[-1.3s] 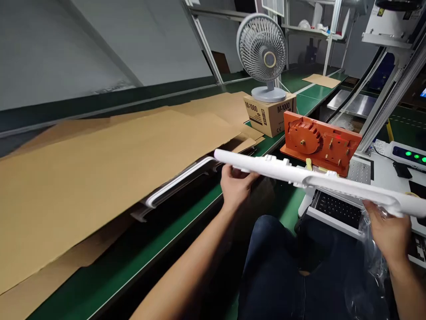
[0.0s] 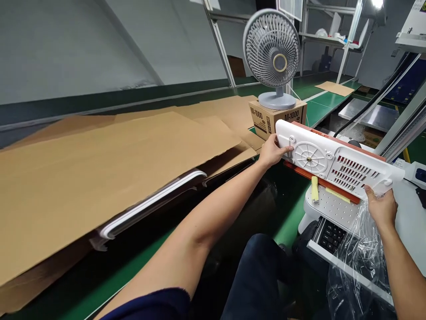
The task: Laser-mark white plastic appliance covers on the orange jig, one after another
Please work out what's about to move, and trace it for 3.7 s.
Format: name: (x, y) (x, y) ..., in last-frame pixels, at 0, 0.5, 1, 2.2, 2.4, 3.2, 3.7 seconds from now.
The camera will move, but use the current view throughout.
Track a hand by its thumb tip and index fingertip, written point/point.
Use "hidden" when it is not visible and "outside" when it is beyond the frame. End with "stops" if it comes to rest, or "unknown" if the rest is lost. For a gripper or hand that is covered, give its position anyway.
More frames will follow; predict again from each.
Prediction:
clear plastic bag: (359, 265) (372, 305) outside outside outside outside outside
left hand: (293, 148)/(282, 138) (294, 161)/(283, 151) (283, 260)/(281, 258) (274, 241)/(273, 243) stops
right hand: (366, 186)/(379, 184) (373, 199)/(388, 196) (413, 309)/(412, 304) (410, 276)/(413, 294) stops

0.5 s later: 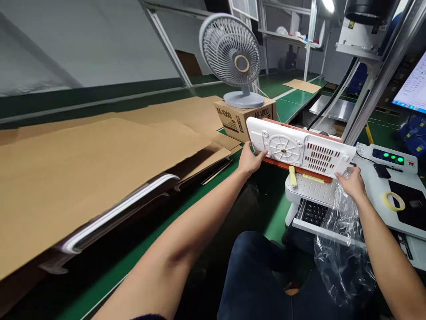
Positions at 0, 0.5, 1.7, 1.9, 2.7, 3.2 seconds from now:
clear plastic bag: (343, 249) outside (369, 286) (370, 286) (369, 284) (369, 283)
left hand: (268, 153)/(256, 145) (272, 245)/(270, 245) (261, 232)/(260, 234) stops
right hand: (337, 173)/(349, 170) (369, 241)/(370, 240) (368, 223)/(372, 236) stops

